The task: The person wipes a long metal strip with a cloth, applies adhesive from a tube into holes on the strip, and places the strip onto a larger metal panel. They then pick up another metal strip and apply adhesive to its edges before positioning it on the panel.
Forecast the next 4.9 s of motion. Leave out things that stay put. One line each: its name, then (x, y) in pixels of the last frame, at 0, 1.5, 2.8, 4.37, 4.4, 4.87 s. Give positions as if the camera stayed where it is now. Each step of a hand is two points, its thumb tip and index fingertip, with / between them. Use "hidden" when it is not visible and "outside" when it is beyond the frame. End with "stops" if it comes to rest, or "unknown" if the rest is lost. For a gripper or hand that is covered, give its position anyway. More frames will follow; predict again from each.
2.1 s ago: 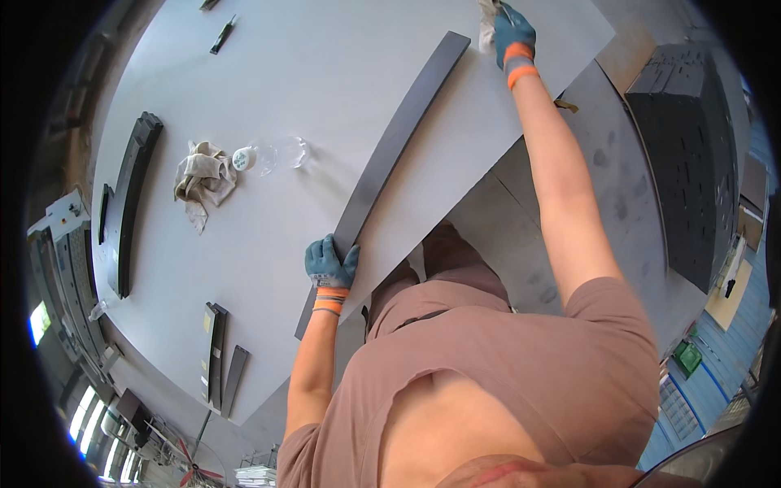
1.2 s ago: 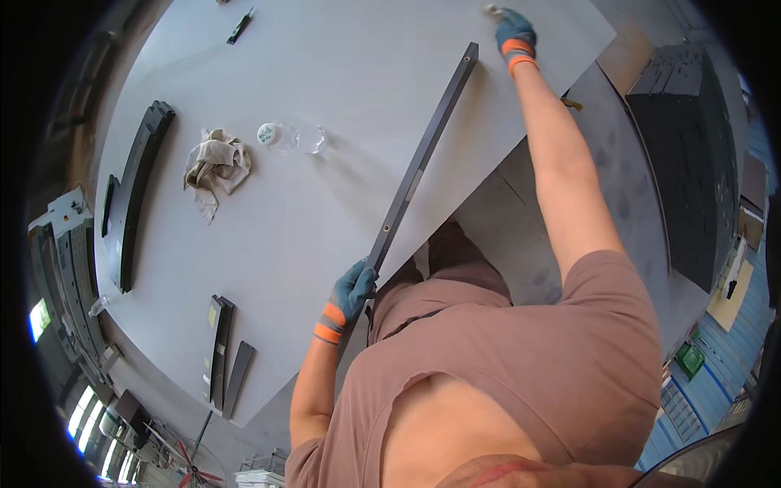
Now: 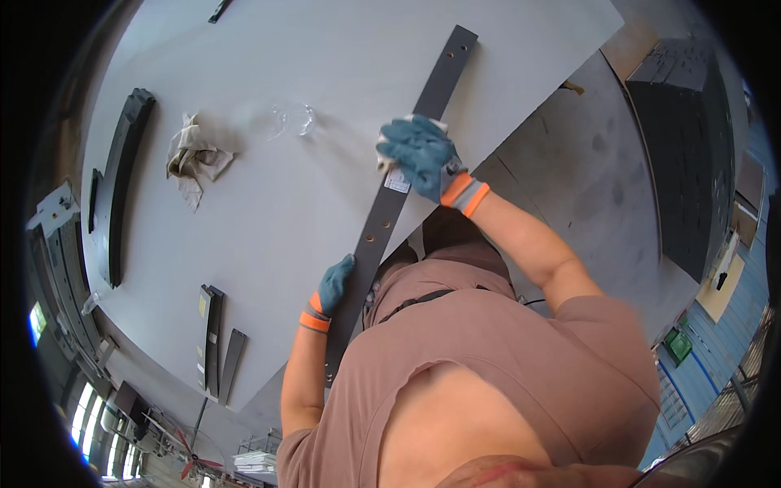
long dark grey metal strip: (389, 201) (393, 197) (391, 200) (370, 112) (370, 114) (359, 100)
off-white wiping cloth: (390, 146) (440, 33) (476, 15) (569, 36) (592, 44) outside
left hand: (349, 254)/(373, 266) (347, 260)/(367, 273) (345, 264)/(354, 283) (350, 206)/(354, 233) (350, 206)/(353, 232) (353, 198)/(361, 226)
right hand: (400, 146)/(385, 134) (455, 52)/(445, 39) (490, 36)/(488, 23) (530, 50)/(525, 41) (557, 50)/(551, 42) outside

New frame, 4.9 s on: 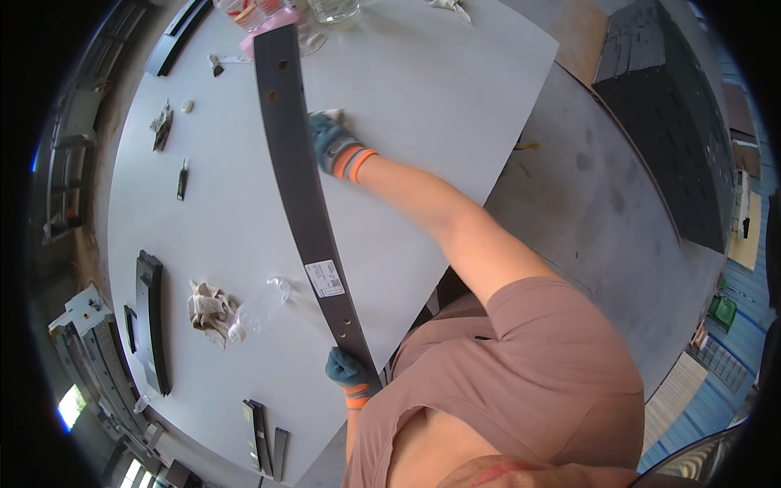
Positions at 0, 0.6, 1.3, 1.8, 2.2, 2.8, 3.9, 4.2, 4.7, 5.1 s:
long dark grey metal strip: (318, 259) (373, 227) (393, 243) (385, 233) (389, 187) (390, 187) (387, 185) (388, 186) (391, 186) (394, 182)
off-white wiping cloth: (330, 118) (589, 135) (476, 25) (486, 43) stops
left hand: (334, 346)/(348, 361) (364, 304)/(374, 323) (371, 310)/(377, 325) (358, 290)/(347, 289) (398, 194)/(372, 186) (399, 193)/(372, 184) (397, 195)/(369, 184) (397, 195)/(371, 186) stops
right hand: (313, 137)/(310, 131) (588, 112)/(589, 122) (462, 58)/(464, 40) (394, 108)/(400, 111) (389, 114)/(401, 111) (393, 114)/(403, 110) (391, 131)/(377, 118) (405, 97)/(393, 76) (262, 91)/(275, 78) (226, 94)/(222, 78)

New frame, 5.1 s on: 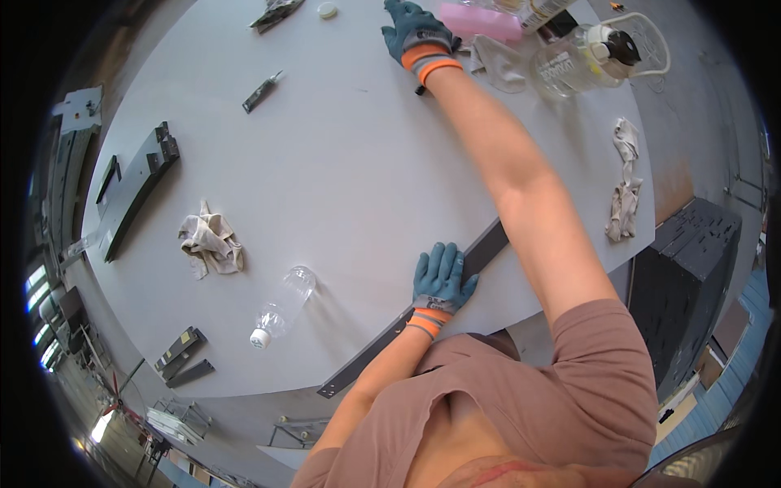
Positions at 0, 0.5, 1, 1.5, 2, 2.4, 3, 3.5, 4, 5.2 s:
long dark grey metal strip: (473, 260) (475, 269) (472, 263) (489, 257) (489, 257) (530, 200) stops
dark adhesive tube with white nozzle: (261, 93) (255, 95) (395, 123) (521, 228) (602, 218) (575, 175) (570, 179) stops
left hand: (472, 275)/(458, 256) (475, 279)/(464, 258) (473, 274)/(460, 254) (484, 256)/(488, 257) (512, 266)/(509, 282) (525, 221)/(522, 220) (521, 225)/(517, 223) stops
right hand: (388, 34)/(396, 12) (277, 101)/(271, 92) (380, 144)/(379, 139) (499, 240)/(487, 231) (588, 210)/(577, 206) (554, 168)/(551, 158) (550, 171)/(547, 168) stops

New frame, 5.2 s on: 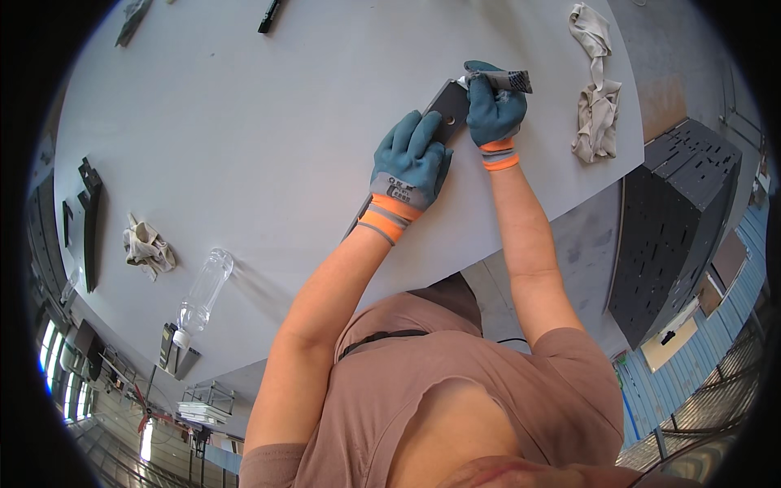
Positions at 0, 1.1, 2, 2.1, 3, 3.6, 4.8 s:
long dark grey metal strip: (445, 122) (447, 123) (445, 123) (445, 123) (445, 124) (395, 342) (395, 342)
dark adhesive tube with white nozzle: (499, 81) (499, 81) (500, 81) (499, 81) (502, 82) (556, 162) (511, 354)
right hand: (476, 75)/(470, 66) (473, 75)/(469, 72) (477, 73)/(470, 66) (475, 74)/(469, 69) (476, 75)/(470, 70) (526, 149)/(515, 132) (470, 358)/(464, 349)

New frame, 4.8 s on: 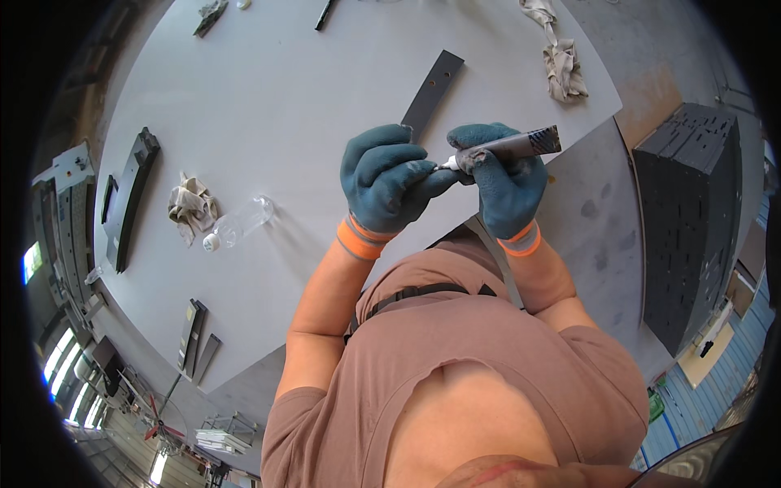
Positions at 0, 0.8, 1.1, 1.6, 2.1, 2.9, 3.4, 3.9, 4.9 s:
long dark grey metal strip: (417, 116) (417, 116) (417, 116) (417, 116) (417, 117) (416, 130) stops
dark adhesive tube with white nozzle: (505, 150) (467, 122) (440, 114) (432, 110) (485, 73) (476, 55) (465, 49) (504, 26) (471, 46)
left hand: (450, 168)/(428, 164) (440, 167)/(425, 167) (433, 163)/(425, 170) (432, 152)/(423, 161) (417, 130)/(412, 128) (414, 140)/(406, 133) stops
right hand: (470, 155)/(461, 140) (443, 140)/(432, 144) (434, 132)/(426, 144) (446, 121)/(442, 95) (481, 62)/(475, 72) (466, 54)/(467, 63) (454, 48)/(460, 57) (495, 22)/(494, 32) (460, 42)/(463, 52)

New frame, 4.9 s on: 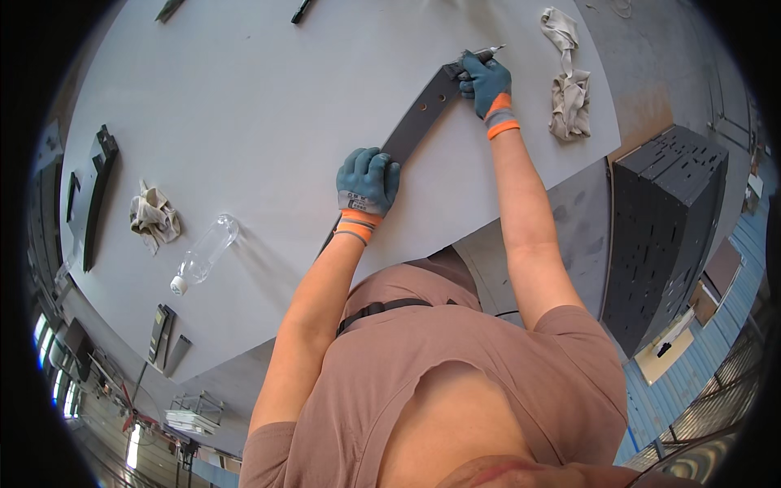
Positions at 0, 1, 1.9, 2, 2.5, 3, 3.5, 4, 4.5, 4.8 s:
dark adhesive tube with white nozzle: (473, 60) (476, 59) (474, 51) (471, 53) (470, 53) (477, 51) (479, 47) (480, 51) (459, 38) (423, 40)
right hand: (462, 53)/(463, 65) (466, 51)/(468, 63) (464, 45)/(467, 56) (462, 46)/(465, 58) (458, 50)/(461, 61) (464, 46)/(467, 57) (466, 45)/(470, 52) (469, 48)/(469, 56) (443, 43)/(454, 49) (429, 51)/(437, 45)

